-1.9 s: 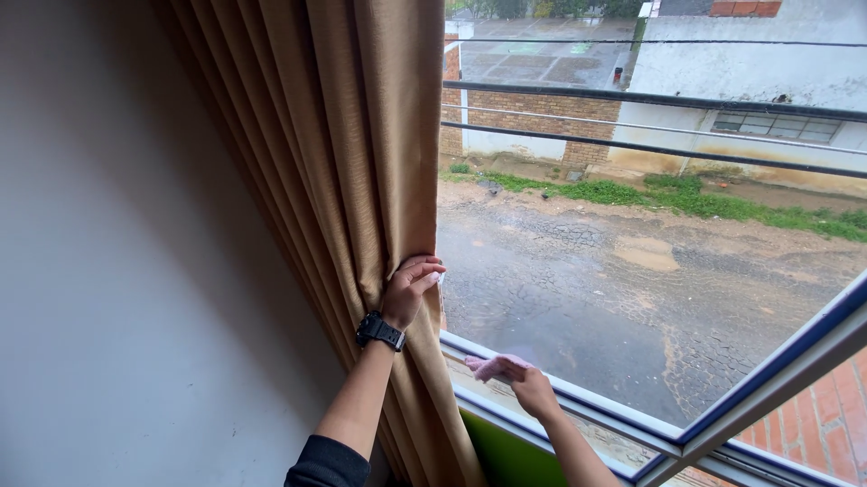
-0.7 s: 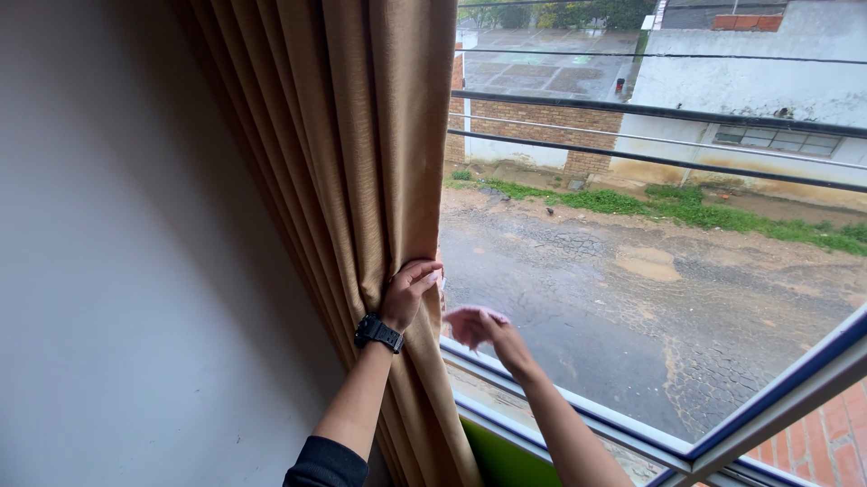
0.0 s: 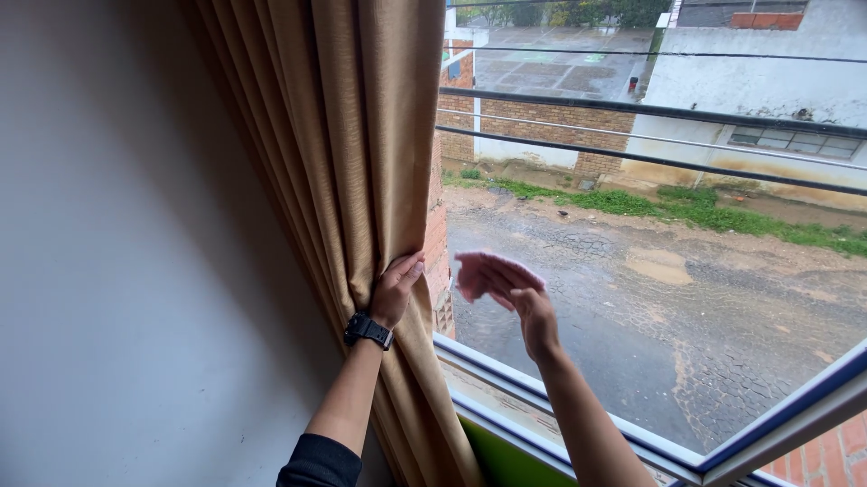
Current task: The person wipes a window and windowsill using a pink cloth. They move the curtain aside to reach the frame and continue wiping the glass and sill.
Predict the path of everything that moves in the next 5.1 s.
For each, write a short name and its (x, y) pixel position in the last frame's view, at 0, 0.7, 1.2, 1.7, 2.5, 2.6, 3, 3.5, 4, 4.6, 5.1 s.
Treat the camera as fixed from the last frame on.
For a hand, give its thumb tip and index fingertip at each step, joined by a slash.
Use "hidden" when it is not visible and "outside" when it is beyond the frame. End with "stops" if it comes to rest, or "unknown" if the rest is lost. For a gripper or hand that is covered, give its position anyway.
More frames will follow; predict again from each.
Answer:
pink cloth: (490, 273) (496, 362) (463, 254) (477, 367) (431, 296) (442, 322) (462, 328) (415, 281) (448, 328) (431, 321) (443, 347)
golden-brown curtain: (352, 189) (354, 192) (355, 191) (357, 194) (342, 200) stops
left hand: (423, 265)/(426, 253) (405, 257)/(404, 244) (399, 251)/(398, 239) (402, 261)/(402, 246) (379, 257)/(383, 241) (378, 258)/(381, 241) (379, 258)/(382, 239) (383, 257)/(387, 238) (387, 260)/(389, 240) stops
right hand: (510, 289)/(489, 253) (504, 372)/(480, 347) (479, 274)/(462, 239) (481, 382)/(461, 355) (439, 314)/(409, 288) (447, 335)/(422, 318) (472, 353)/(440, 321) (427, 318)/(403, 267) (455, 357)/(422, 311) (421, 340)/(404, 309) (441, 373)/(423, 351)

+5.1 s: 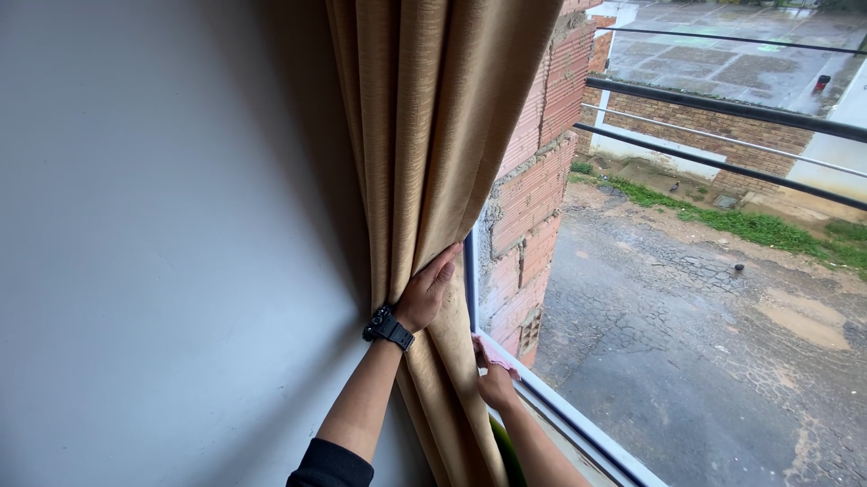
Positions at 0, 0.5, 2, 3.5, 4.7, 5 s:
pink cloth: (493, 356) (478, 300) (477, 249) (479, 274) (484, 220) (475, 219)
golden-brown curtain: (423, 189) (421, 193) (421, 185) (417, 173) stops
left hand: (451, 265)/(460, 244) (451, 263)/(459, 244) (451, 252)/(453, 226) (441, 189)/(441, 182) stops
right hand: (485, 382)/(472, 354) (465, 326)/(458, 277) (470, 284)/(451, 224) (487, 305)/(467, 260) (492, 257)/(482, 197) (480, 255)/(467, 200)

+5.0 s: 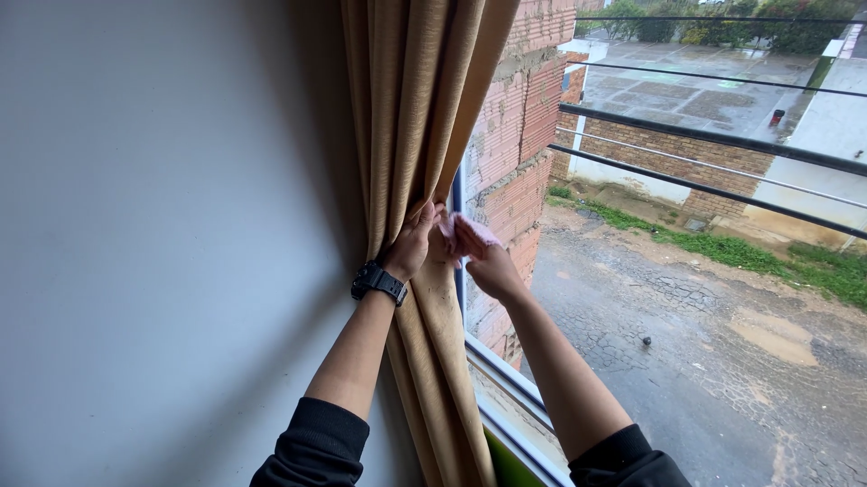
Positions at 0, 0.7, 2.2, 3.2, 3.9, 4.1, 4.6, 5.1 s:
pink cloth: (466, 234) (477, 229) (494, 281) (495, 217) (500, 133) (477, 147) (506, 187) (487, 97)
golden-brown curtain: (409, 189) (407, 191) (399, 184) (419, 206) (416, 211) (415, 213) (415, 217) (425, 217)
left hand: (434, 204)/(437, 196) (432, 202)/(434, 191) (434, 180)/(427, 189) (430, 164)/(434, 149) (430, 181)/(436, 137) (431, 183)/(436, 137) (431, 180)/(437, 136) (436, 166)/(451, 127)
right hand: (473, 270)/(458, 216) (486, 262)/(475, 205) (502, 307)/(485, 260) (501, 257)/(489, 194) (502, 179)/(501, 101) (480, 195)/(478, 123) (508, 226)/(501, 159) (499, 152)/(489, 60)

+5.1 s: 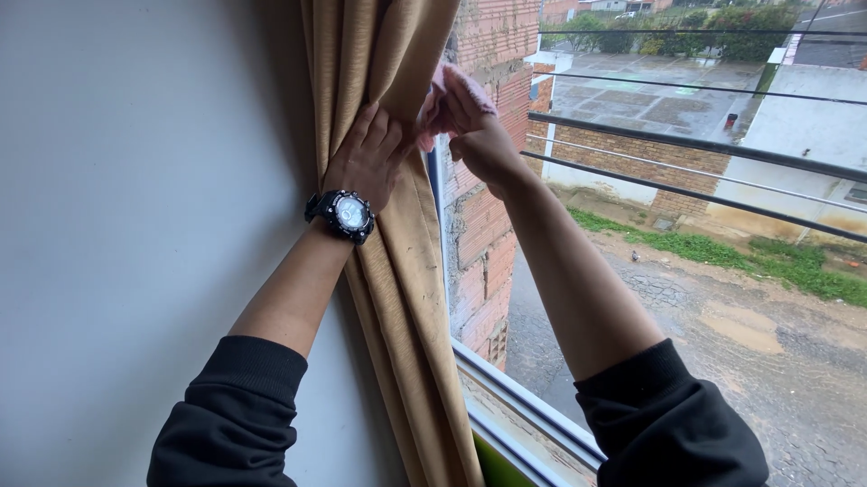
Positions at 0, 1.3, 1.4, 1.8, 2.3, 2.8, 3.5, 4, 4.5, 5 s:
pink cloth: (448, 106) (439, 98) (437, 119) (477, 127) (448, 46) (447, 151) (466, 126) (520, 130) (641, 135) (507, 136)
left hand: (404, 173)/(417, 135) (397, 151)/(402, 81) (398, 151)/(408, 95) (398, 149)/(406, 93) (399, 148)/(409, 91) (402, 149)/(410, 92) (403, 151)/(413, 96) (413, 155)/(419, 106) (409, 155)/(415, 104) (405, 158)/(411, 108)
right hand: (463, 158)/(450, 71) (441, 145)/(423, 65) (444, 167)/(429, 92) (477, 168)/(475, 92) (453, 104)/(456, 3) (457, 203)/(437, 130) (476, 178)/(464, 96) (521, 189)/(526, 84) (637, 197)/(658, 91) (513, 185)/(507, 96)

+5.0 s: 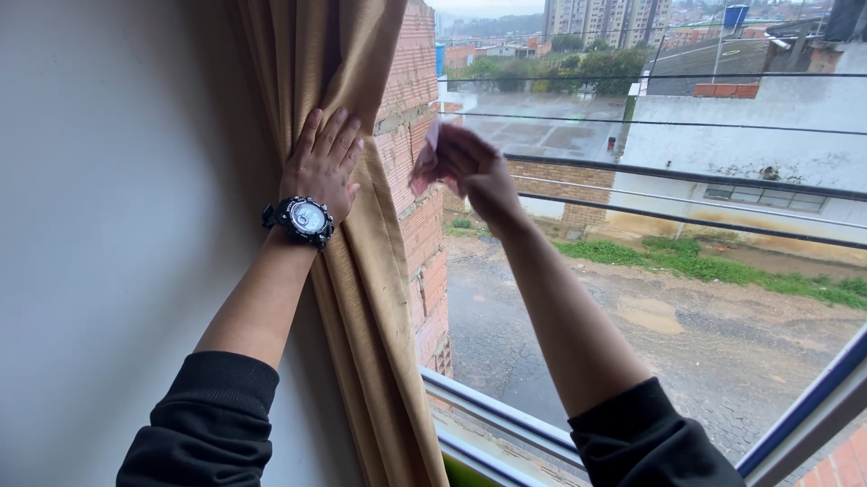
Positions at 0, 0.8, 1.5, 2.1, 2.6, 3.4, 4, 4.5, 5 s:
pink cloth: (447, 157) (569, 87) (551, 213) (611, 131) (636, 236) (731, 155) (662, 238) (797, 135) (757, 276)
golden-brown curtain: (356, 249) (379, 251) (407, 176) stops
left hand: (359, 185)/(360, 141) (404, 194)/(413, 150) (536, 211)/(535, 216) (573, 150)/(584, 115) (602, 263)/(620, 229) (720, 193)/(740, 139) (666, 267)/(665, 226) (795, 180)/(812, 120) (759, 310)/(774, 268)
right hand: (458, 197)/(443, 125) (567, 138)/(573, 49) (540, 252)/(528, 181) (621, 170)/(618, 93) (634, 248)/(646, 233) (732, 200)/(755, 153) (669, 274)/(675, 235) (793, 192)/(836, 136) (752, 319)/(788, 280)

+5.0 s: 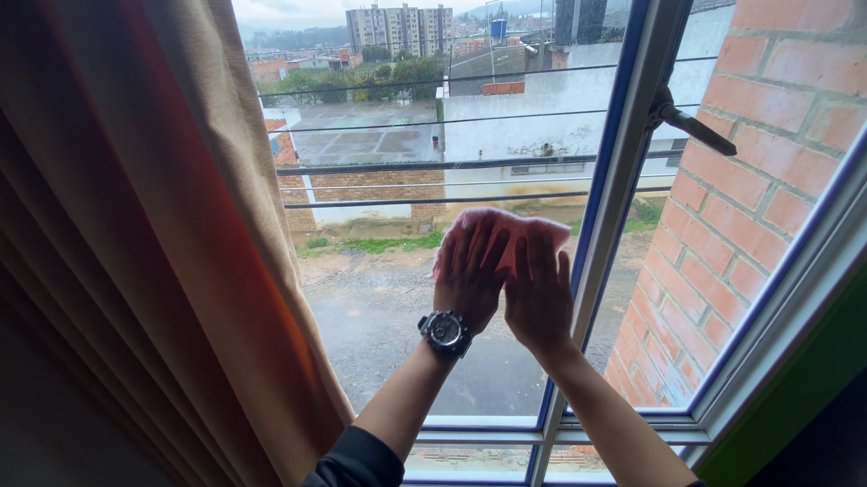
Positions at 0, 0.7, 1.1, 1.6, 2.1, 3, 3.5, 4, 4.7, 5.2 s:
pink cloth: (501, 243) (512, 107) (532, 159) (531, 192) (565, 101) outside outside outside outside outside
left hand: (510, 269)/(507, 235) (525, 139)/(517, 92) (548, 192)/(554, 150) (543, 221)/(551, 182) (579, 142)/(587, 82) (607, 27)/outside outside outside outside outside
right hand: (508, 277)/(519, 242) (511, 157)/(535, 109) (532, 216)/(559, 175) (537, 234)/(562, 192) (566, 160)/(597, 106) (592, 42)/outside outside outside outside outside

